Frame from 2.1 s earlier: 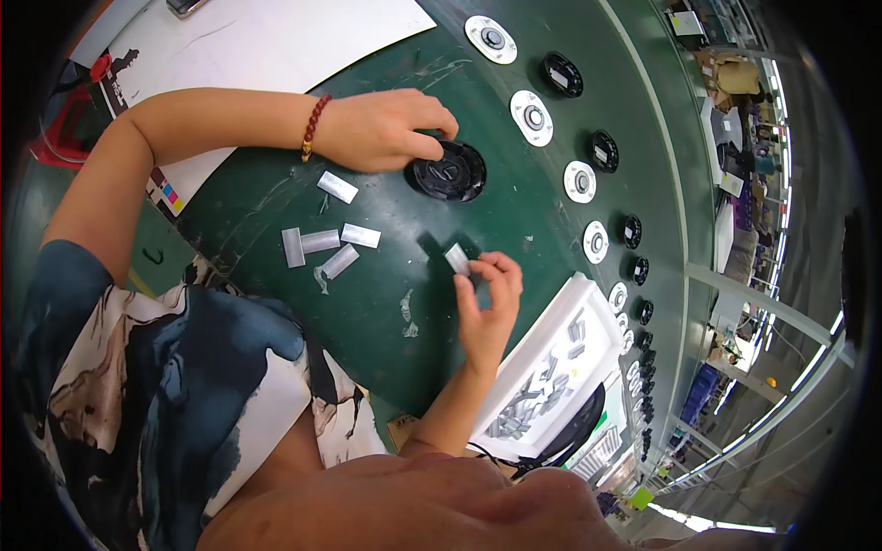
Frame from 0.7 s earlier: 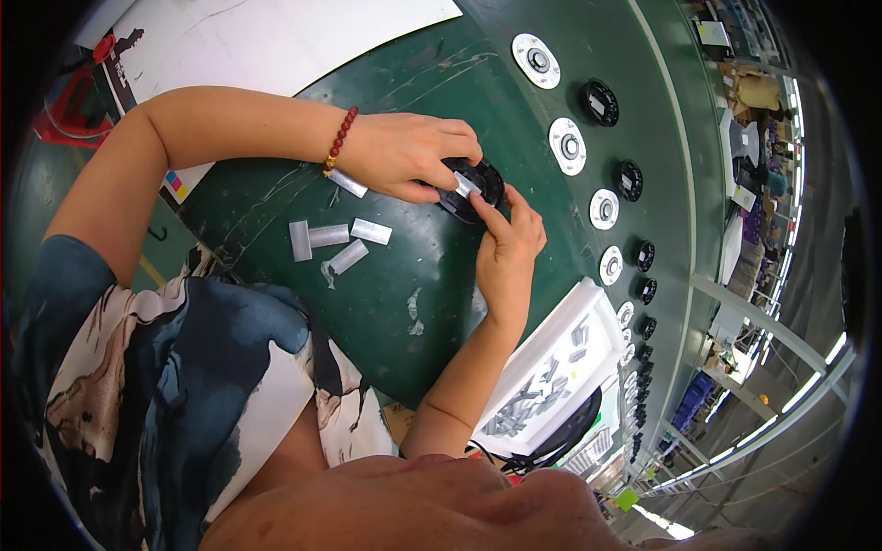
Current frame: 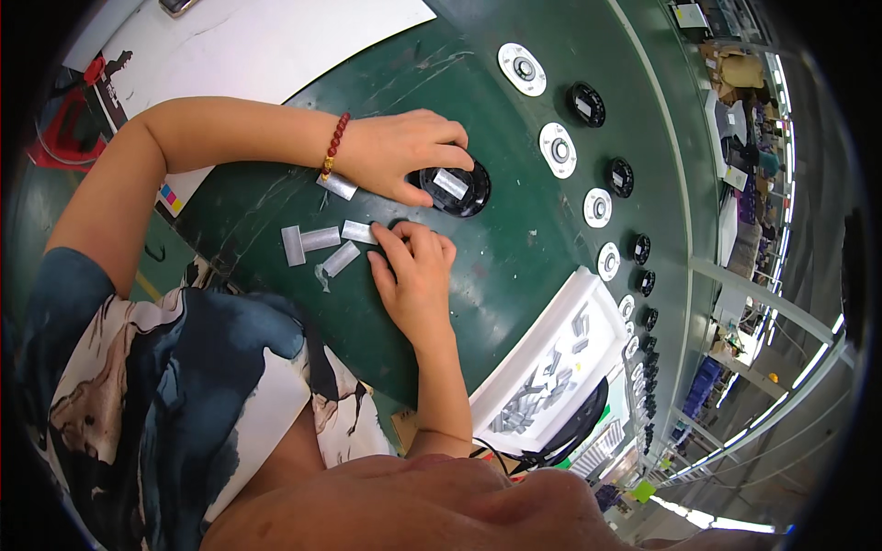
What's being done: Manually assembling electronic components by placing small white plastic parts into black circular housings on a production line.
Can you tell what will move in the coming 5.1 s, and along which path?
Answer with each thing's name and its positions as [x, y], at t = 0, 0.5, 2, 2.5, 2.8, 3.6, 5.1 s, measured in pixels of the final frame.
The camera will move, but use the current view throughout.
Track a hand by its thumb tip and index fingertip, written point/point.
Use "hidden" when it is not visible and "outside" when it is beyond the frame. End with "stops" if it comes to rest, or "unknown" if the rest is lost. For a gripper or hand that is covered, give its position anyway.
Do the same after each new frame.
black circular housing: [456, 186] [539, 48] [544, 60] stops
black circular housing: hidden outside [442, 177] [441, 173] [439, 171] [436, 167] [529, 28]
small white plastic part: [451, 183] [533, 48] [542, 63] stops
small white plastic part: [360, 231] [357, 232] [447, 185] [439, 176] [436, 173] [433, 168] [524, 29]
small white plastic part: [340, 259] [340, 259] [340, 259] [340, 259] [340, 259] [340, 259] [365, 243]
left hand: [419, 193]/[465, 168] [519, 60]/[544, 28] [403, 184]/[412, 168] [405, 181]/[405, 164] [406, 181]/[410, 165] [411, 182]/[449, 160] [439, 51]/[445, 40]
right hand: [374, 259]/[377, 231] [366, 252]/[377, 232] [459, 207]/[476, 196] [465, 194]/[469, 174] [474, 217]/[456, 189] [378, 265]/[372, 235] [375, 261]/[386, 240]

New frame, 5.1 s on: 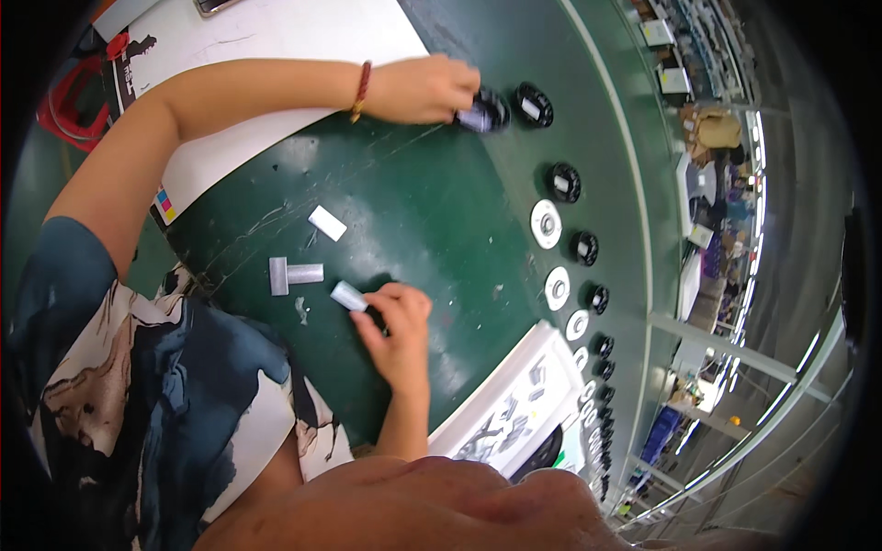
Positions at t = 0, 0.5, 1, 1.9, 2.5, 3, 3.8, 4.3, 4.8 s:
black circular housing: [481, 112] [416, 248] [421, 242] [426, 251] [451, 268] [489, 232] [544, 133] stops
small white plastic part: [349, 296] [425, 263] [415, 244] [418, 252] [434, 262] [478, 222] [540, 135] stops
small white plastic part: [278, 275] [278, 275] [278, 275] [278, 275] [278, 275] [278, 275] [278, 275] [287, 267] [339, 204]
small white plastic part: [305, 273] [305, 273] [305, 273] [305, 273] [305, 273] [305, 273] [305, 273] [311, 261] [367, 215]
handful of white plastic parts: hidden hidden hidden hidden hidden [503, 399] [536, 378] [558, 385] [396, 255]
left hand: [442, 114]/[450, 104] [381, 246]/[392, 229] [379, 255]/[388, 229] [379, 264]/[395, 241] [375, 255]/[418, 243] [426, 196]/[477, 180] [497, 113]/[523, 87] [275, 279]/[353, 249] [391, 148]/[429, 125]
right hand: [355, 313]/[368, 295] [423, 285]/[441, 276] [422, 265]/[433, 250] [431, 295]/[423, 266] [486, 353]/[506, 329] [490, 409]/[514, 395] [512, 394]/[534, 375] [543, 383]/[564, 369] [386, 277]/[415, 247]

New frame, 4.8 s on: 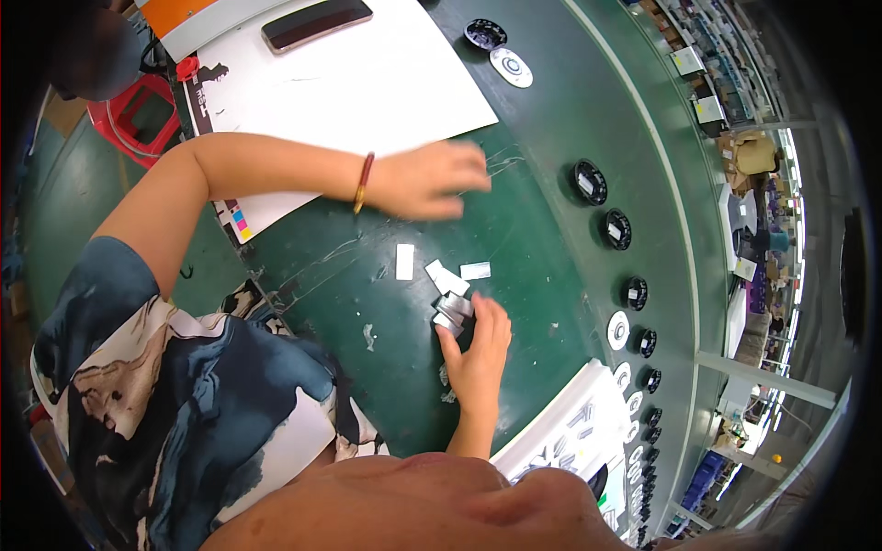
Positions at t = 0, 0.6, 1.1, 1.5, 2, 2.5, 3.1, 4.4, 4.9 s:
black circular housing: [485, 34] [501, 131] [511, 241] [514, 243] [498, 261] [502, 262] [503, 264] [592, 191] [597, 202]
small white plastic part: [453, 284] [453, 284] [453, 284] [438, 282] [493, 274] [495, 265] [496, 266] [587, 191] [594, 205]
small white plastic part: [445, 324] [423, 327] stops
left hand: [451, 206]/[486, 185] [484, 72]/[490, 68] [467, 212]/[481, 216] [472, 244]/[482, 229] [458, 273]/[466, 254] [459, 271]/[466, 253] [462, 272]/[467, 264] [573, 195]/[587, 176] [468, 58]/[478, 54]
right hand: [445, 327]/[473, 300] [463, 316]/[482, 289] [423, 306]/[444, 281] [434, 302]/[449, 291] [494, 295]/[507, 287] [511, 298]/[510, 278] [499, 314]/[493, 285] [450, 324]/[469, 317] [457, 324]/[474, 318]

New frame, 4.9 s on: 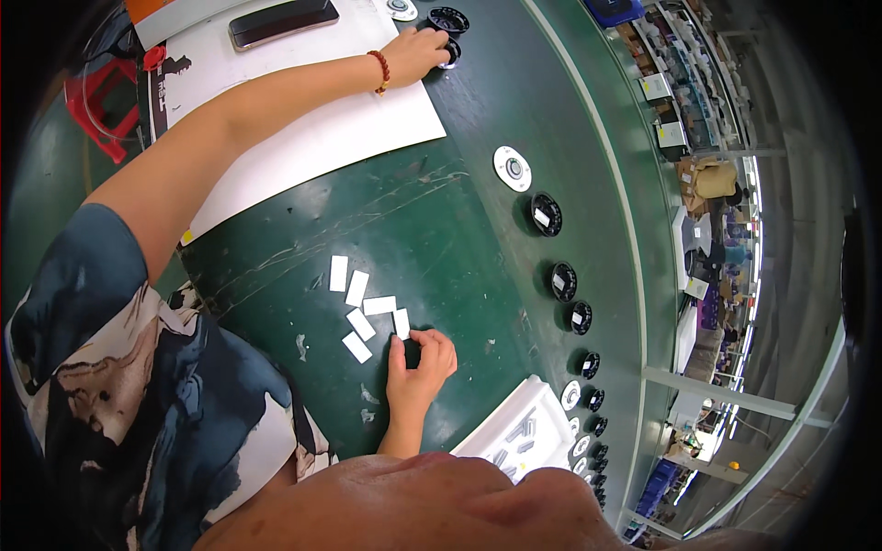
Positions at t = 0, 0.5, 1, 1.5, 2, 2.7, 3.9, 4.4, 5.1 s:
black circular housing: [446, 52] [440, 277] [440, 285] [440, 287] [442, 285] [443, 284] [448, 278] [533, 187] [541, 208]
black circular housing: [448, 21] [448, 21] [448, 21] [448, 21] [448, 21] [448, 21] [448, 21] [448, 21] [448, 151]
small white plastic part: [401, 324] [424, 333] [437, 291] [436, 287] [439, 284] [439, 282] [443, 277] [525, 185] [535, 207]
small white plastic part: [357, 347] [357, 347] [357, 347] [357, 347] [357, 347] [357, 347] [357, 341] [360, 339] [360, 329]
left hand: [428, 63]/[438, 60] [405, 260]/[414, 256] [405, 287]/[412, 270] [401, 287]/[412, 273] [401, 287]/[419, 283] [406, 287]/[413, 276] [411, 281]/[443, 267] [513, 195]/[536, 176] [463, 119]/[472, 116]
right hand: [394, 340]/[412, 335] [416, 352]/[433, 347] [439, 308]/[455, 297] [458, 319]/[452, 295] [456, 324]/[444, 294] [458, 320]/[445, 290] [355, 363]/[373, 346] [361, 354]/[376, 341] [365, 347]/[382, 340]

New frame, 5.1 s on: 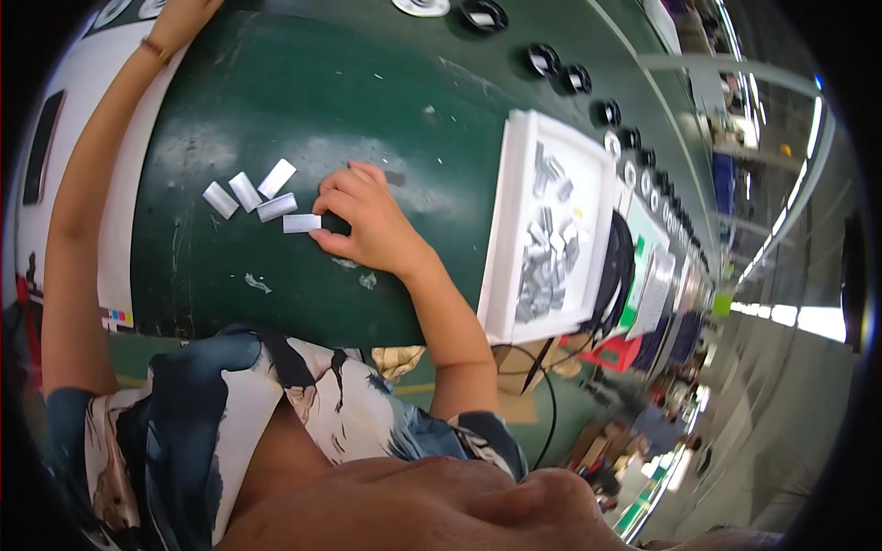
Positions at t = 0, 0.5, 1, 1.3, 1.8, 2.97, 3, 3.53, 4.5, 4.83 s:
black circular housing: outside [440, 1] stops
black circular housing: [276, 21] [335, 138] [358, 127] [350, 131] [331, 134] [333, 131] [334, 130] [351, 136] outside outside
small white plastic part: outside [434, 5] stops
small white plastic part: [302, 223] [387, 176] [369, 136] [364, 139] [336, 136] [329, 132] [330, 131] [347, 136] outside outside
left hand: outside [306, 149]/[311, 136] [299, 135]/[302, 120] [297, 139]/[301, 125] [324, 159]/[321, 140] [325, 159]/[325, 149] [324, 160]/[324, 149] [309, 151]/[320, 137] [379, 25]/outside outside
right hand: [330, 232]/[336, 213] [400, 200]/[415, 183] [361, 145]/[373, 132] [371, 152]/[383, 136] [381, 149]/[391, 133] [401, 161]/[371, 146] [400, 162]/[371, 147] [389, 161]/[367, 145] [541, 304]/[556, 292] [544, 303]/[553, 302]

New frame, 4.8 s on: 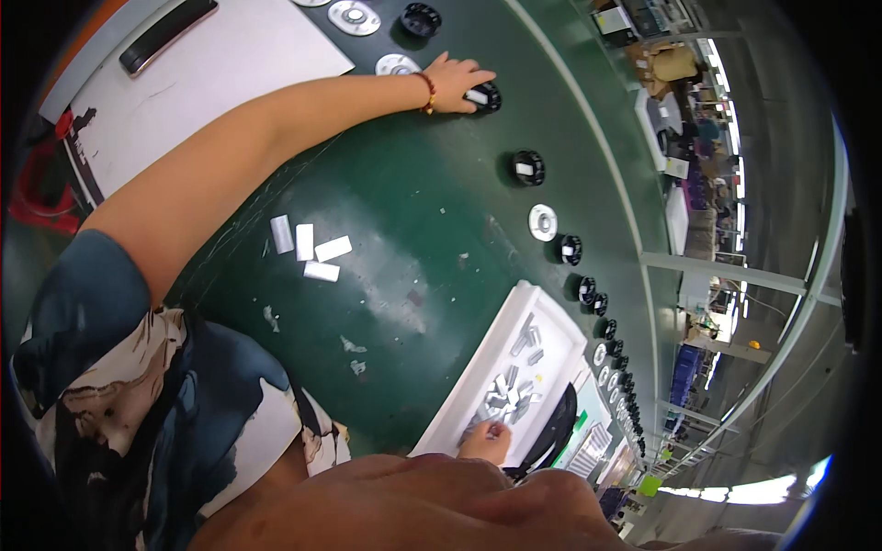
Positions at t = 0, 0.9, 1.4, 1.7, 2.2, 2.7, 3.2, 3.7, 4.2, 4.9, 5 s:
black circular housing: [484, 98] [523, 144] stops
black circular housing: [420, 21] [443, 35] [406, 196] [403, 201] [402, 207] [403, 209] [405, 211] [400, 211] [402, 213] hidden hidden
small white plastic part: [477, 96] [520, 146] stops
small white plastic part: [492, 430] [406, 293] [413, 286] [428, 240] [402, 210] [403, 210] [398, 210] [391, 199] [392, 199] hidden hidden
left hand: [468, 105]/[491, 76] [429, 47]/[438, 43] [369, 178]/[384, 179] [370, 211]/[378, 200] [371, 215]/[375, 203] [371, 219]/[383, 213] [364, 211]/[377, 204] [359, 186]/[408, 174] [364, 188]/[412, 176] unknown
right hand: [489, 424]/[496, 425] [402, 314]/[418, 304] [409, 302]/[424, 295] [427, 262]/[443, 254] [411, 223]/[420, 210] [429, 246]/[413, 223] [422, 243]/[407, 222] [485, 386]/[509, 382] [477, 383]/[495, 381] [480, 382]/[488, 388] [480, 381]/[488, 388]

